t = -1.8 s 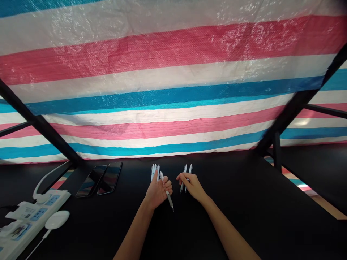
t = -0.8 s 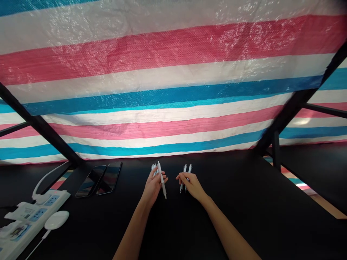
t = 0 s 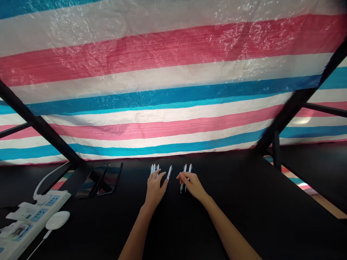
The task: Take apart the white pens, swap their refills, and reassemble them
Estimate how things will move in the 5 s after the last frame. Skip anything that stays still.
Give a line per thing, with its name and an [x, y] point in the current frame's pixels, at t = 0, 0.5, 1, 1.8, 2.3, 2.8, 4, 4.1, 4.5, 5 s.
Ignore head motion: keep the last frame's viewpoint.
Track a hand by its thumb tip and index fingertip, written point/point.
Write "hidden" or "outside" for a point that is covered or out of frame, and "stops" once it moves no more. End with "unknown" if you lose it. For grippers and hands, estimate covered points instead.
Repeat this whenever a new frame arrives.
white pen with grey grip: [168, 178] [163, 177] [159, 172] stops
white pen with grey grip: [183, 179] [183, 179] [182, 179] [181, 178] [182, 181] [179, 173] [177, 173] [177, 173] [176, 175] [175, 176]
left hand: [166, 179]/[167, 173] [163, 180]/[166, 175] [161, 180]/[163, 174] [164, 177]/[165, 169] [169, 179]/[170, 173] [166, 177]/[167, 175] [162, 174]/[164, 176] [161, 174]/[164, 176] [163, 175]/[164, 178] [161, 174]/[163, 184]
right hand: [180, 172]/[177, 181] [181, 171]/[179, 179] [179, 180]/[180, 180] [181, 176]/[179, 177] [182, 178]/[181, 180] [188, 166]/[181, 169] [183, 169]/[182, 166] [183, 172]/[182, 166] [182, 170]/[177, 171] [181, 173]/[177, 173]

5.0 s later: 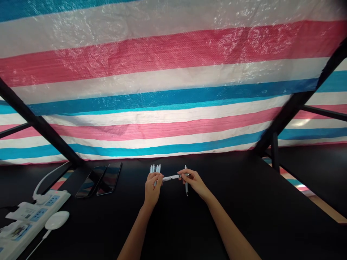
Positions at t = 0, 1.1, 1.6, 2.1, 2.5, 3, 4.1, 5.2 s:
white pen with grey grip: [175, 177] [175, 175] [175, 177] [166, 174] [165, 174] [170, 176] stops
left hand: [161, 175]/[163, 185] [166, 178]/[166, 175] [161, 174]/[163, 181] [152, 171]/[157, 178] [151, 171]/[156, 176] [155, 172]/[160, 178] [159, 172]/[162, 177] [160, 172]/[162, 177]
right hand: [180, 174]/[177, 174] [185, 170]/[180, 171] [181, 173]/[177, 174] [186, 168]/[184, 170] [187, 168]/[184, 170] [183, 172]/[180, 173] [179, 174]/[176, 175] [177, 177]/[177, 176]

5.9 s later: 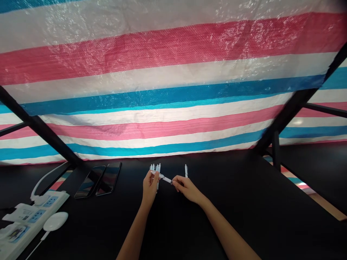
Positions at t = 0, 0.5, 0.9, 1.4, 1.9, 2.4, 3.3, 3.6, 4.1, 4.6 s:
white pen with grey grip: [170, 181] [167, 180] [165, 176] stops
left hand: [159, 172]/[159, 177] [162, 173]/[160, 171] [169, 176]/[168, 171] [169, 176]/[167, 170] [168, 177]/[168, 170] [167, 175]/[165, 178] [165, 174]/[171, 176] [168, 176]/[168, 176] [167, 175]/[167, 179] [167, 176]/[171, 180]
right hand: [172, 182]/[173, 187] [169, 183]/[169, 189] [169, 179]/[167, 188] [170, 179]/[167, 184] [169, 182]/[167, 187] stops

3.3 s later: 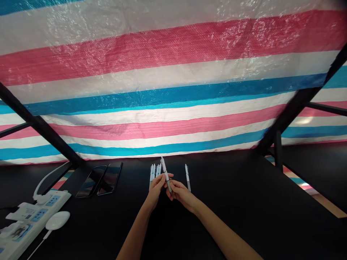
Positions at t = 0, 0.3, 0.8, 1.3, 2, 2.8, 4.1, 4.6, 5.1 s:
white pen with grey grip: [166, 176] [164, 175] [165, 175] [167, 177] [164, 186] [156, 192] [161, 184] [163, 174] [161, 174]
left hand: [166, 174]/[172, 176] [169, 176]/[169, 176] [167, 175]/[168, 179] [168, 176]/[171, 180] [161, 171]/[164, 165] [155, 170]/[152, 183] [159, 174]/[162, 168] [166, 177]/[167, 171] [169, 182]/[165, 171]
right hand: [169, 181]/[165, 187] [168, 182]/[166, 187] [168, 183]/[166, 186] [169, 183]/[167, 189] [164, 198]/[164, 200] [192, 164]/[192, 165] [197, 165]/[199, 166] stops

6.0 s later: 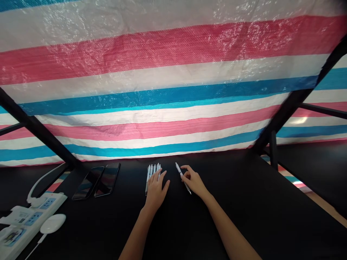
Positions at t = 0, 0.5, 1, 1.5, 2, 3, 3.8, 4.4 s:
white pen with grey grip: [183, 178] [179, 182] [176, 177] [177, 179] [174, 180] [172, 178] [169, 182] [169, 180]
left hand: [168, 180]/[167, 171] [169, 180]/[169, 168] [166, 179]/[167, 178] [164, 178]/[164, 183] [163, 175]/[161, 185] [160, 173]/[157, 184] [163, 173]/[166, 172] [170, 178]/[171, 173]
right hand: [182, 176]/[179, 169] [177, 178]/[173, 180] [183, 172]/[179, 175] [181, 174]/[176, 178] [177, 178]/[172, 179] [176, 181]/[179, 180] [171, 183]/[170, 191] [167, 188]/[167, 189]

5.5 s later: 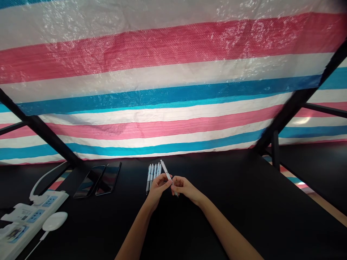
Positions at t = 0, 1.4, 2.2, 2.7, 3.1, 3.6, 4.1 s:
white pen with grey grip: [170, 179] [167, 179] [155, 173] [156, 174] [158, 175] [165, 178] [165, 178]
left hand: [172, 179]/[172, 177] [171, 178]/[168, 178] [158, 171]/[156, 171] [159, 171]/[157, 171] [161, 171]/[160, 173] [169, 175]/[166, 176] [170, 176]/[168, 178]
right hand: [170, 186]/[173, 187] [174, 180]/[172, 182] [178, 176]/[176, 175] [178, 176]/[176, 175] [177, 177]/[175, 176] [172, 182]/[171, 184] [172, 181]/[171, 184]

